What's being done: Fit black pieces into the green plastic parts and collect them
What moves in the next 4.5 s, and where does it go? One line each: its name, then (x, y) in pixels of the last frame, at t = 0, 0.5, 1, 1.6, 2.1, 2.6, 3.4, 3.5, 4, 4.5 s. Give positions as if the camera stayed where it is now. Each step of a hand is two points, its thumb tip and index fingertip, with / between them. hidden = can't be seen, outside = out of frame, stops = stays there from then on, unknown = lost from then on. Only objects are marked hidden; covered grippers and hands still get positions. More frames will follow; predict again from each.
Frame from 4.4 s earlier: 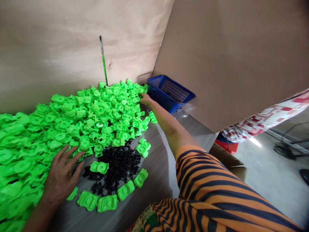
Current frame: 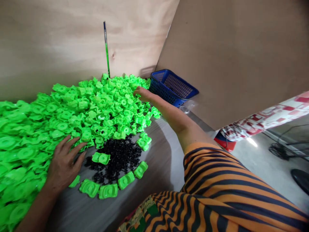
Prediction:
green plastic toy part: hidden hidden (117, 110) (98, 128) (81, 120) (76, 133) (85, 125) (85, 126) (78, 126) (78, 127)
small black plastic piece: hidden hidden (122, 111) (93, 132) (82, 114) (74, 128) hidden hidden hidden hidden
left hand: (84, 152)/(87, 144) (84, 151)/(87, 144) (83, 151)/(86, 140) (81, 161)/(83, 150) (86, 132)/(83, 118) (78, 132)/(77, 126) (85, 132)/(83, 120) (87, 131)/(82, 121) (76, 130)/(74, 119) (81, 135)/(76, 119)
right hand: (140, 99)/(133, 97) (141, 95)/(137, 94) (117, 109)/(115, 106) (93, 137)/(88, 130) (80, 124)/(81, 121) (77, 133)/(74, 131) (95, 129)/(93, 132) (94, 131)/(91, 133) (75, 134)/(84, 129) (77, 131)/(85, 125)

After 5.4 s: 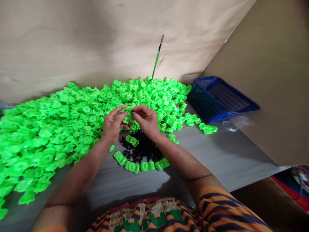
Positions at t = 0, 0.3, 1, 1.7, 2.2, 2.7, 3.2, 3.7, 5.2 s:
green plastic toy part: (129, 110) (129, 110) (130, 110) (132, 110) (153, 105) (193, 145) (189, 143) stops
green plastic toy part: (134, 142) (134, 142) (134, 142) (134, 142) (134, 143) (131, 129) (121, 124) (129, 125) (125, 119)
green plastic toy part: (129, 139) (129, 139) (129, 139) (129, 139) (127, 134) (125, 131) (120, 118) (117, 126) (110, 122)
left hand: (129, 111)/(127, 107) (129, 111)/(127, 107) (128, 112)/(128, 108) (131, 112)/(130, 107) (128, 143)/(137, 141) (130, 133)/(131, 127) (121, 121)/(123, 116) (133, 125)/(128, 123) (125, 121)/(123, 115)
right hand: (129, 112)/(132, 112) (129, 111)/(133, 111) (129, 111)/(134, 113) (128, 112)/(132, 106) (149, 105)/(153, 104) (192, 141)/(192, 140) (134, 125)/(137, 120) (131, 121)/(132, 120) (131, 120)/(128, 120)

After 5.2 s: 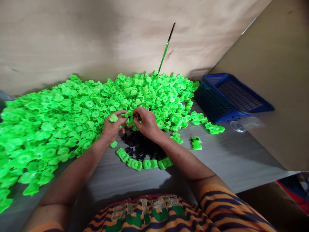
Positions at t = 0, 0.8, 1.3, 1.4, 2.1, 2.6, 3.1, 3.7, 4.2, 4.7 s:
right hand: (135, 117)/(133, 117) (133, 117)/(131, 117) (132, 114)/(130, 115) (132, 115)/(130, 116) (134, 115)/(132, 117) (134, 114)/(131, 117) (133, 115)/(130, 118) (130, 114)/(130, 115) stops

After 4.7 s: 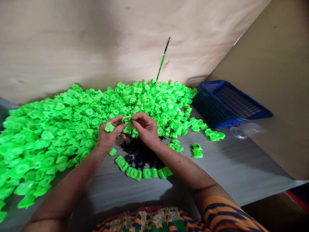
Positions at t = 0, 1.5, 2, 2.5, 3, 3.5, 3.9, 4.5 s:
green plastic toy part: (110, 127) (109, 123) (105, 122) (107, 123) (108, 124) (110, 125) stops
small black plastic piece: (130, 121) (124, 117) (120, 114) (123, 114) (123, 115) (125, 117) stops
left hand: (128, 124)/(124, 118) (126, 122)/(122, 116) (122, 121)/(119, 113) (124, 123)/(121, 115) (124, 124)/(121, 114) (127, 126)/(123, 115) (127, 125)/(124, 115) (129, 126)/(125, 116)
right hand: (128, 121)/(131, 119) (131, 116)/(132, 116) (132, 137)/(129, 138) (133, 138)/(132, 139) (134, 126)/(137, 129) stops

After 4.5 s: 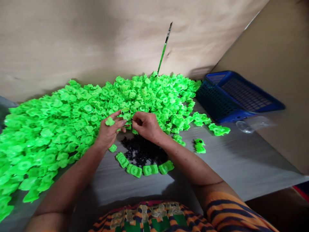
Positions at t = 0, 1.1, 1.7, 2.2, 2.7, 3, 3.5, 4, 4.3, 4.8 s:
green plastic toy part: (127, 115) (125, 114) (125, 114) (129, 116) (212, 130) (208, 142) stops
green plastic toy part: (110, 121) (108, 122) (109, 121) (111, 123) (121, 130) (127, 133) (125, 130) (125, 124) (115, 116) (123, 120)
small black plastic piece: (125, 112) (123, 111) (123, 112) (128, 113) (183, 131) (206, 138) stops
small black plastic piece: (132, 121) (129, 119) (129, 120) (165, 131) (194, 141) (210, 147) stops
right hand: (133, 121)/(135, 124) (130, 121)/(132, 125) (129, 122)/(131, 124) (123, 120)/(130, 113) (201, 135)/(204, 127) (213, 140)/(215, 138) (156, 132)/(153, 128) (136, 133)/(135, 134) (126, 136)/(124, 136) (134, 133)/(130, 135)

